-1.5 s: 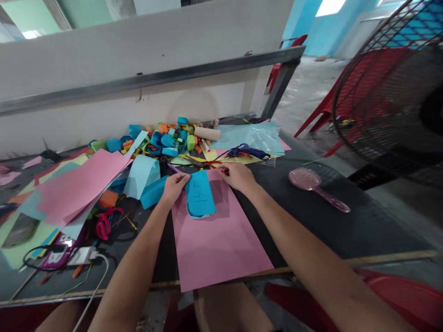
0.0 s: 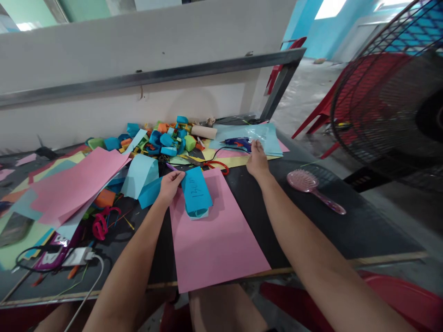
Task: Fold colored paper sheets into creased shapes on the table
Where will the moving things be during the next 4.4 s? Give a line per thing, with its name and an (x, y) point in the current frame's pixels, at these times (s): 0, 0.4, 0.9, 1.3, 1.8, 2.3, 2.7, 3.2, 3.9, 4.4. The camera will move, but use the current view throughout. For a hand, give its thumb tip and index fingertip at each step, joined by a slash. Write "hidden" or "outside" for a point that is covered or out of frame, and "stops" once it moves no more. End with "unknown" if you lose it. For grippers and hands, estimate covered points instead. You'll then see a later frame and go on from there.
large pink paper sheet: (213, 234) (213, 234) (213, 234) (213, 234) (213, 234) (213, 234) (213, 234) (213, 234) (212, 252) (216, 249)
blue paper with handwriting: (197, 190) (196, 190) (196, 186) (196, 193) (189, 199) (192, 192) (203, 177) (202, 180) (200, 207) (211, 203)
red and yellow handled scissors: (206, 164) (206, 164) (206, 164) (208, 166) (215, 161) (218, 161) stops
small light blue paper box: (199, 214) (199, 214) (199, 214) (199, 214) (199, 214) (199, 214) (191, 212) (160, 160) (175, 158) (175, 158)
left hand: (186, 173)/(186, 175) (186, 173)/(186, 176) (187, 169)/(186, 171) (188, 176)/(187, 180) (183, 181)/(182, 183) (182, 175)/(182, 175) (196, 207)/(192, 200) (159, 166)/(155, 160) (183, 188)/(190, 178) (189, 190)/(190, 179)
right hand: (250, 157)/(252, 140) (251, 155)/(253, 145) (244, 153)/(242, 145) (212, 171)/(212, 168) (231, 161)/(227, 161) (193, 185)/(197, 187) (207, 169)/(209, 175) (205, 172)/(210, 179) (201, 197)/(209, 202) (212, 196)/(220, 197)

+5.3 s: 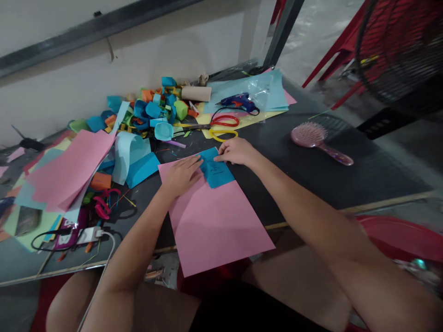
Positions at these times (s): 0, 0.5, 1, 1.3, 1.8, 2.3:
left hand: (201, 173)/(204, 161) (202, 174)/(205, 161) (202, 173)/(204, 161) (208, 184)/(208, 164) (214, 202)/(215, 176) (213, 203)/(216, 176)

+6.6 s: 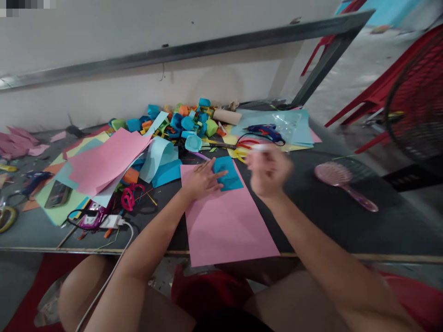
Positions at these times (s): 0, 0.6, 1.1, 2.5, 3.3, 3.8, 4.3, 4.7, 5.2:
blue paper with handwriting: (228, 173) (226, 165) (226, 173) (228, 173) stops
small white earbud: (260, 148) (211, 164) hidden (179, 158) stops
left hand: (221, 185)/(225, 172) (211, 164)/(210, 162) (181, 153)/(185, 150) (220, 185)/(222, 169) stops
right hand: (238, 154)/(233, 154) (216, 167)/(213, 169) (227, 161)/(224, 162) (235, 161)/(234, 162) (242, 162)/(239, 158) (233, 160)/(234, 163) (233, 161)/(231, 161) (237, 162)/(233, 164) (238, 161)/(233, 163)

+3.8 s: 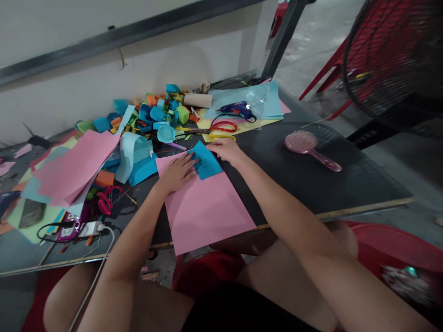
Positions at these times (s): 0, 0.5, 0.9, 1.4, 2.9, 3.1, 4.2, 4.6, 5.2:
large pink paper sheet: (202, 198) (203, 198) (202, 197) (203, 197) (202, 198) (203, 197) (196, 200) (181, 197) (185, 182)
left hand: (196, 172)/(199, 160) (196, 172)/(200, 161) (197, 173)/(199, 161) (196, 172)/(200, 160) (196, 172)/(198, 160) (196, 172)/(199, 160) (192, 170)/(196, 163) (189, 169)/(193, 166) (162, 148)/(161, 138)
right hand: (207, 147)/(208, 149) (208, 148)/(206, 148) (211, 148)/(208, 151) (211, 147)/(208, 150) (201, 151)/(199, 152) (201, 145)/(209, 156) (196, 159)/(194, 159) (188, 158)/(196, 164) (196, 146)/(200, 146)

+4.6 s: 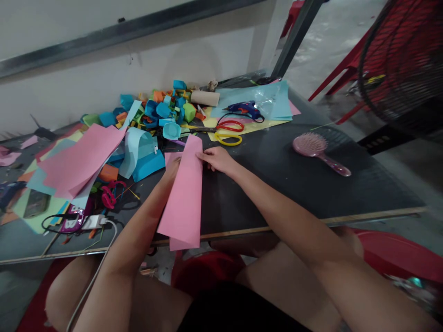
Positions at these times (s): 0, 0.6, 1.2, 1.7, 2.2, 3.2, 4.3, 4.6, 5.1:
large pink paper sheet: (185, 194) (190, 179) (207, 132) (197, 103) (186, 143) stops
blue paper with handwriting: hidden hidden hidden hidden (193, 145) (201, 160) (201, 162) (197, 165) (197, 153)
left hand: (193, 166)/(197, 164) (167, 144)/(166, 134) (207, 154)/(200, 121) (201, 108)/(202, 110) (177, 145)/(179, 147) (184, 164)/(189, 156) (182, 164)/(192, 158) (189, 167)/(195, 158) (177, 157)/(182, 155)
right hand: (193, 155)/(200, 162) (202, 143)/(205, 143) (237, 126)/(231, 123) (214, 136)/(231, 113) (200, 156)/(198, 153) (199, 157)/(201, 153) (204, 150)/(199, 150) (206, 150)/(198, 156) (203, 153)/(198, 156)

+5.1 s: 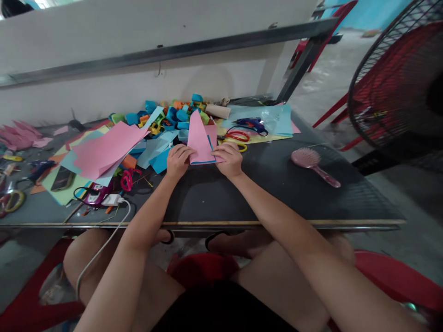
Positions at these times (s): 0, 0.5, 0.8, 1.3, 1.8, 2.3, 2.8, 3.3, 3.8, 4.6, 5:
large pink paper sheet: (199, 140) (203, 141) (204, 141) (206, 143) (204, 142) (206, 139) (205, 135) (201, 141) (212, 128) (203, 128) (202, 127)
blue paper with handwriting: (208, 152) (213, 143) (213, 144) (221, 156) (209, 174) (219, 163) (217, 162) (214, 160) (212, 158) hidden hidden
left hand: (191, 153)/(195, 152) (193, 154)/(198, 156) (192, 155)/(198, 156) (199, 162)/(204, 160) (201, 164)/(207, 161) (201, 162)/(209, 164) (201, 158)/(210, 152) (202, 162)/(208, 160) (193, 143)/(196, 137) (202, 149)/(199, 146) (203, 149)/(201, 149)
right hand: (213, 152)/(209, 155) (214, 152)/(211, 155) (226, 143)/(233, 131) (216, 145)/(215, 148) (207, 152)/(210, 150) (208, 146)/(211, 147) (209, 141)/(211, 143) (205, 137)/(209, 140) (215, 136)/(217, 139) (207, 142)/(211, 148) (207, 142)/(209, 146)

